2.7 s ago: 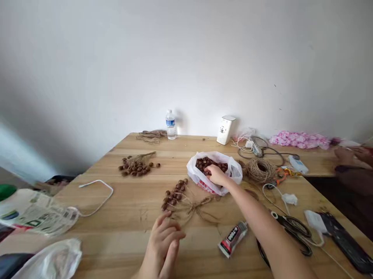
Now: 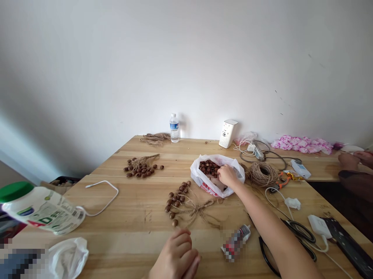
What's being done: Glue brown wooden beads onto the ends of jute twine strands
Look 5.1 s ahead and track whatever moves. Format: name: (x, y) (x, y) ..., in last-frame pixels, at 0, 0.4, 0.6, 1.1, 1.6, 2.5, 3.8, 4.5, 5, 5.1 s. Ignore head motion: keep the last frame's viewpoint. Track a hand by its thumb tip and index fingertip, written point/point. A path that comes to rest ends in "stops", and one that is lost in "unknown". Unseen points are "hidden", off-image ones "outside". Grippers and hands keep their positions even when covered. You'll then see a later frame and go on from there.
left hand: (198, 255)/(201, 262) (197, 253)/(199, 263) (198, 253)/(199, 264) (198, 259)/(197, 272) outside outside (197, 245)/(207, 232) (202, 249)/(206, 239) (200, 246)/(204, 233) (200, 246)/(204, 232)
right hand: (216, 174)/(217, 173) (209, 171)/(210, 168) (211, 172)/(211, 169) (217, 170)/(218, 168) (223, 173)/(218, 175) (220, 170)/(221, 171) (213, 196)/(203, 195) (203, 258)/(192, 224) (206, 239)/(198, 218) (204, 243)/(198, 228)

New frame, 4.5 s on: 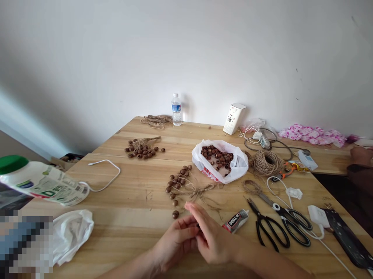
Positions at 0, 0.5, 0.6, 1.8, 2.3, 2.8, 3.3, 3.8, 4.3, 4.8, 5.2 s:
B-7000 glue tube: (235, 222) (235, 222) (235, 222) (235, 222) (235, 222) (226, 230) (228, 214) (217, 188) (208, 194) (207, 196) (211, 194)
brown hollow bead half: hidden (200, 221) (200, 220) (205, 224) (206, 226) stops
left hand: (201, 230)/(205, 221) (199, 228)/(203, 216) (199, 228)/(203, 215) (198, 226)/(203, 217) (204, 246)/(207, 246) (193, 218)/(200, 214) (193, 221)/(198, 215) (193, 221)/(198, 218) (191, 217)/(196, 216) stops
right hand: (201, 238)/(192, 207) (205, 222)/(199, 203) (203, 225)/(198, 212) (204, 228)/(198, 224) (220, 233)/(220, 238) (218, 217)/(219, 222) (233, 219)/(231, 213) (219, 187)/(214, 179) (210, 201)/(209, 192) (208, 203)/(207, 193) (210, 201)/(209, 191)

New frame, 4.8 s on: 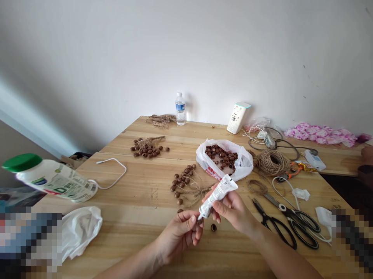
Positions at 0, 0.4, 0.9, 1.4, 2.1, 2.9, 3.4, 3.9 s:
right hand: (214, 203)/(213, 193) (216, 200)/(215, 190) (216, 201)/(215, 192) (216, 201)/(215, 192) (216, 201)/(214, 198) (214, 206)/(214, 202) (214, 206)/(216, 205) (213, 207)/(217, 205)

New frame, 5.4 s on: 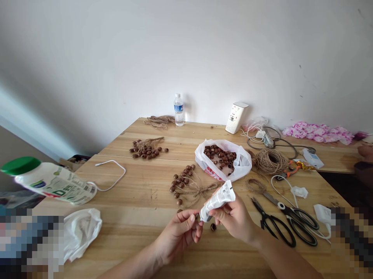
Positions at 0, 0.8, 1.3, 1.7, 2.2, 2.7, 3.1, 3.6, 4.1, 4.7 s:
B-7000 glue tube: (217, 201) (217, 202) (217, 202) (216, 202) (217, 202) (216, 202) (225, 197) (235, 207) (243, 219) (244, 202)
brown hollow bead half: (198, 220) (198, 222) (198, 222) (197, 222) (198, 222) (198, 222) (197, 221) (189, 207) (192, 205) (194, 208)
left hand: (196, 217)/(200, 213) (197, 218)/(201, 218) (198, 218)/(201, 219) (197, 218)/(201, 217) (197, 217)/(202, 217) (197, 218)/(200, 216) (194, 220)/(201, 215) (187, 206)/(192, 203) (190, 205)/(194, 202) (191, 207)/(196, 205)
right hand: (210, 212)/(215, 205) (209, 212)/(213, 207) (209, 213)/(211, 207) (208, 213)/(211, 205) (209, 212)/(211, 206) (209, 213)/(213, 203) (217, 205)/(219, 200) (241, 199)/(233, 200) (242, 204)/(237, 209) (216, 203)/(216, 209)

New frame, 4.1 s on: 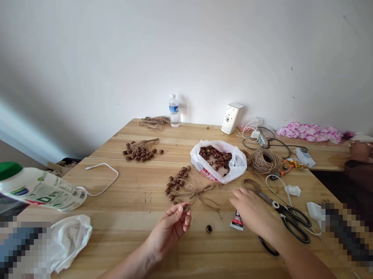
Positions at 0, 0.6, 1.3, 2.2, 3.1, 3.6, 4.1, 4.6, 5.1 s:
B-7000 glue tube: (238, 219) (239, 202) stops
brown hollow bead half: (186, 208) (188, 210) (190, 211) (190, 211) (194, 218) (194, 221) stops
left hand: (184, 208)/(189, 204) (186, 209)/(191, 207) (188, 210)/(192, 209) (187, 210)/(193, 208) (193, 213)/(195, 215) (194, 214)/(195, 217) (194, 214)/(195, 220) stops
right hand: (237, 205)/(233, 210) (212, 204)/(211, 210) (207, 214)/(203, 218) (202, 209)/(197, 210) (202, 200)/(199, 204) (201, 210)/(199, 215) (200, 214)/(198, 219) (200, 217)/(198, 219) (200, 218)/(198, 219)

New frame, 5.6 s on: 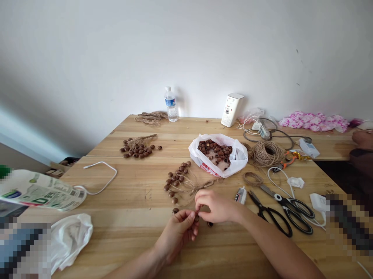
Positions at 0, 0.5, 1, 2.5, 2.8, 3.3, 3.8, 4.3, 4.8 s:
brown hollow bead half: (210, 223) (210, 223) (210, 223) (213, 212) (212, 214) (200, 211) (198, 216) stops
right hand: (201, 213)/(198, 214) (203, 209)/(199, 211) (213, 231)/(212, 220) (217, 213)/(216, 214) (216, 213)/(215, 214) (200, 216)/(200, 213) (198, 220)/(202, 218) stops

